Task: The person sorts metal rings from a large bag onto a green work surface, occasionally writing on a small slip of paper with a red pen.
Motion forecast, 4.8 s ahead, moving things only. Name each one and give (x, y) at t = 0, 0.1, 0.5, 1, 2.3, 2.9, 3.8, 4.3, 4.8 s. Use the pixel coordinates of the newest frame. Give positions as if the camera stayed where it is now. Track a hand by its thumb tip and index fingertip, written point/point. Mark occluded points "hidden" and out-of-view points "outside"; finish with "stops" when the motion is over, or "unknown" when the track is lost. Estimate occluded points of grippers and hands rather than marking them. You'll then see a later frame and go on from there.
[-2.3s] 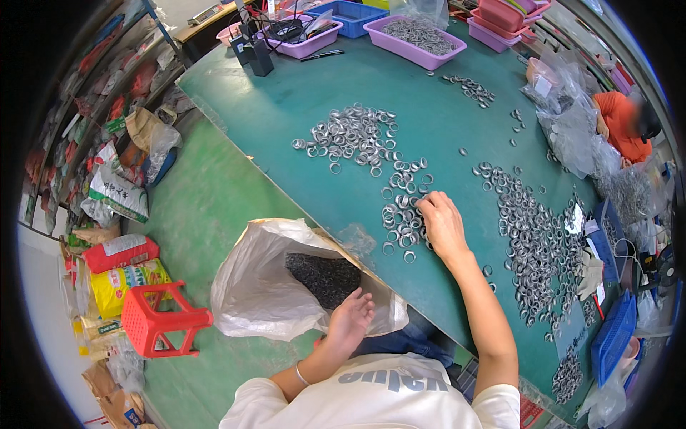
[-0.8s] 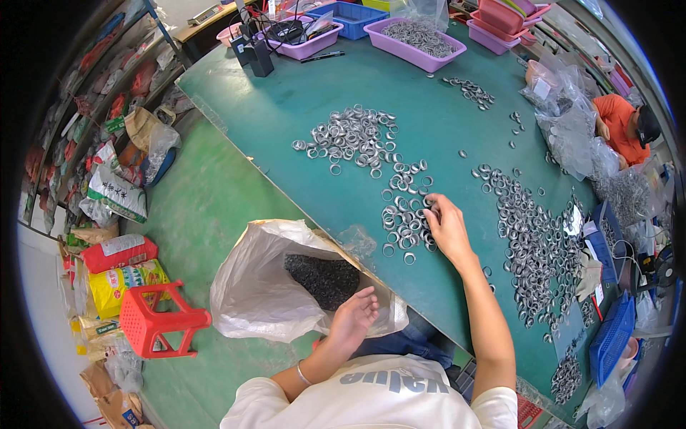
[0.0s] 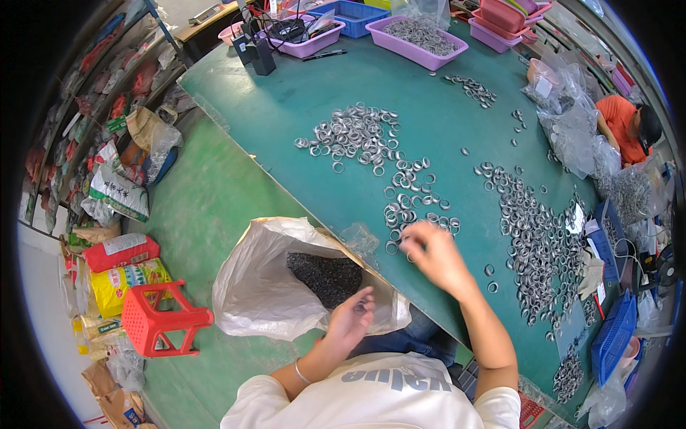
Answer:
small bunch of metal rings: (361, 307) (342, 301) hidden hidden hidden hidden hidden hidden hidden
silver metal ring: hidden hidden hidden hidden (423, 240) (474, 260) hidden hidden hidden
small bunch of metal rings: hidden hidden hidden hidden hidden hidden (455, 226) (458, 216) (413, 276)
left hand: (356, 296)/(368, 295) (340, 295)/(350, 295) (353, 297)/(362, 294) (357, 293)/(367, 289) (365, 298)/(371, 287) (364, 297)/(371, 286) (365, 297)/(372, 287) (370, 297)/(377, 287) (379, 291)/(391, 283)
right hand: (406, 251)/(405, 240) (429, 225)/(432, 213) (427, 229)/(432, 217) (428, 228)/(422, 210) (424, 242)/(421, 236) (476, 266)/(473, 259) (463, 232)/(459, 219) (462, 216)/(461, 199) (416, 280)/(415, 269)

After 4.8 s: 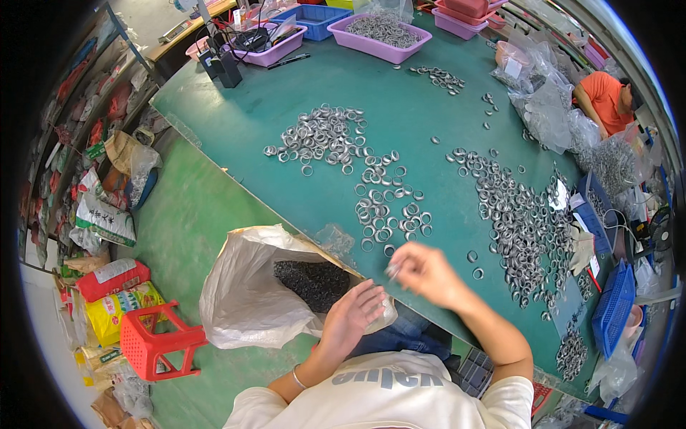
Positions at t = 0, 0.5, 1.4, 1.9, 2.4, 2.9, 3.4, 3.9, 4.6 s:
silver metal ring: hidden hidden hidden hidden (407, 251) (426, 262) (603, 203) hidden hidden
small bunch of metal rings: hidden hidden hidden hidden hidden hidden hidden (423, 220) (326, 295)
left hand: (360, 290)/(372, 281) (330, 300)/(337, 296) (325, 302)/(333, 294) (356, 305)/(370, 292) (364, 301)/(372, 287) (367, 299)/(375, 286) (365, 293)/(371, 282) (361, 297)/(369, 286) (323, 296)/(332, 293)
right hand: (396, 275)/(394, 263) (432, 227)/(434, 215) (421, 233)/(417, 227) (402, 258)/(404, 247) (410, 257)/(414, 250) (426, 273)/(430, 263) (601, 206)/(604, 204) (421, 225)/(425, 209) (413, 219)/(407, 205)

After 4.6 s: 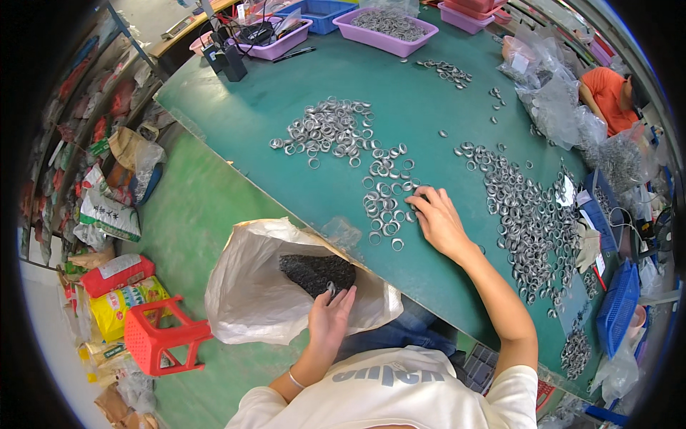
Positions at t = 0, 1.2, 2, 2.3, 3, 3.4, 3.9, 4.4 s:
small bunch of metal rings: hidden (416, 224) (352, 305) (340, 282) hidden hidden hidden hidden
small bunch of metal rings: hidden hidden hidden (424, 190) (379, 266) (338, 286) hidden hidden
small bunch of metal rings: hidden hidden hidden hidden hidden (417, 187) (406, 190) (336, 294)
left hand: (328, 291)/(337, 288) (333, 292)/(346, 286) (344, 299)/(359, 295) (345, 294)/(359, 288) (363, 286)/(374, 276) (335, 293)/(348, 286) (349, 291)/(360, 281) (329, 291)/(343, 286)
right hand: (419, 214)/(413, 200) (416, 226)/(416, 212) (390, 258)/(390, 244) (424, 200)/(429, 193) (379, 270)/(381, 262) (417, 194)/(420, 187) (404, 197)/(409, 188) (401, 218)/(406, 207)

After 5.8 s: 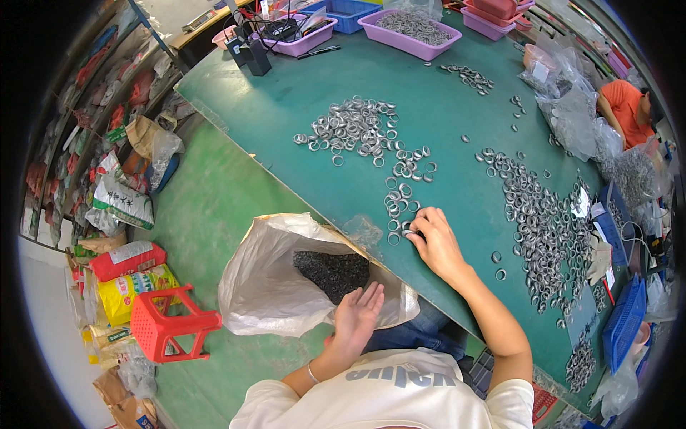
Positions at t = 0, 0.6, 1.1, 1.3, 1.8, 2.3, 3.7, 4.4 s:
small bunch of metal rings: (408, 228) (389, 274) hidden hidden hidden hidden hidden hidden
small bunch of metal rings: hidden hidden (409, 227) (393, 237) (401, 251) hidden hidden hidden
small bunch of metal rings: hidden hidden hidden hidden hidden hidden (427, 219) (412, 237)
left hand: (356, 292)/(364, 286) (361, 289)/(374, 279) (350, 290)/(363, 286) (357, 291)/(366, 283) (369, 293)/(379, 279) (351, 293)/(360, 286) (375, 293)/(380, 281) (375, 290)/(383, 279)
right hand: (410, 239)/(414, 230) (391, 278)/(386, 264) (408, 236)/(413, 223) (395, 245)/(392, 231) (399, 255)/(404, 244) (397, 180)/(406, 158) (433, 228)/(426, 216) (416, 245)/(414, 239)

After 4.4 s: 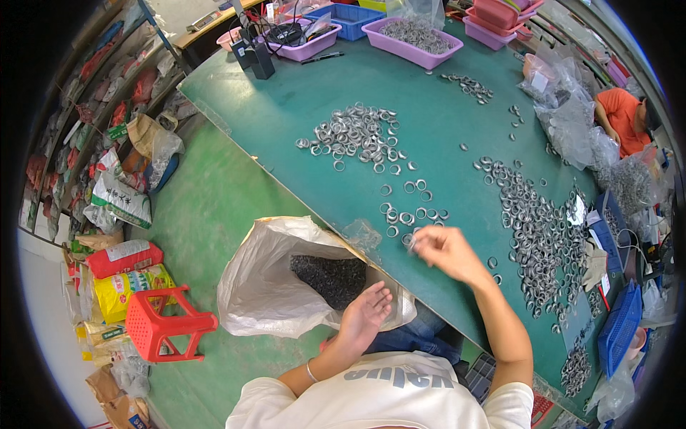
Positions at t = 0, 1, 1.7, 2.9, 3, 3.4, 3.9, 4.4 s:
small bunch of metal rings: hidden hidden hidden (410, 220) (405, 216) (379, 272) hidden hidden
small bunch of metal rings: hidden hidden hidden hidden hidden hidden (414, 214) (400, 216)
left hand: (373, 293)/(382, 283) (372, 296)/(381, 283) (352, 293)/(362, 289) (358, 295)/(359, 286) (361, 295)/(360, 285) (365, 287)/(377, 278) (351, 293)/(359, 285) (358, 292)/(362, 282)
right hand: (415, 249)/(413, 244) (444, 245)/(447, 236) (431, 247)/(432, 236) (410, 229)/(412, 217) (412, 222)/(408, 211) (382, 275)/(383, 273) (412, 222)/(412, 214) (401, 217)/(400, 211)

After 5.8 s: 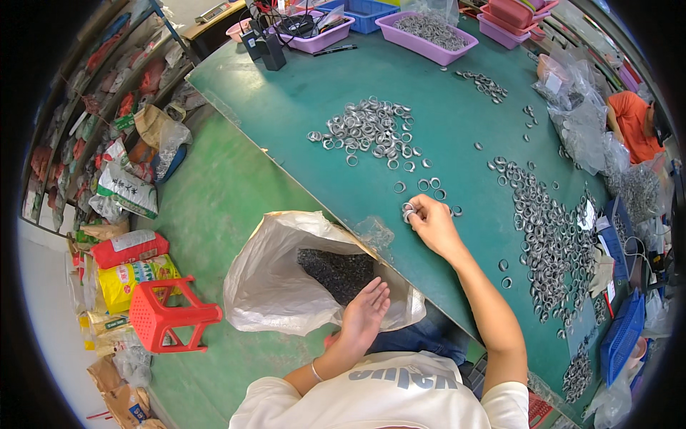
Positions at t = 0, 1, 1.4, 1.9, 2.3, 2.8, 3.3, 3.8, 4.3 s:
heap of silver metal rings: hidden (386, 143) (368, 139) (402, 172) (433, 199) (428, 195) stops
silver metal ring: hidden hidden hidden hidden hidden (461, 210) (486, 227) (474, 231) hidden
left hand: (373, 293)/(377, 278) (334, 287)/(339, 282) (337, 135)/(320, 120) (392, 181)/(376, 158) (418, 220)/(417, 192) (404, 328)/(403, 310) (411, 326)/(410, 318) stops
right hand: (410, 216)/(409, 210) (439, 219)/(444, 198) (376, 142)/(378, 114) (408, 192)/(410, 172) (460, 210)/(460, 196) (465, 218)/(466, 215) (490, 228)/(487, 219) (484, 237)/(476, 228) (463, 240)/(468, 228)

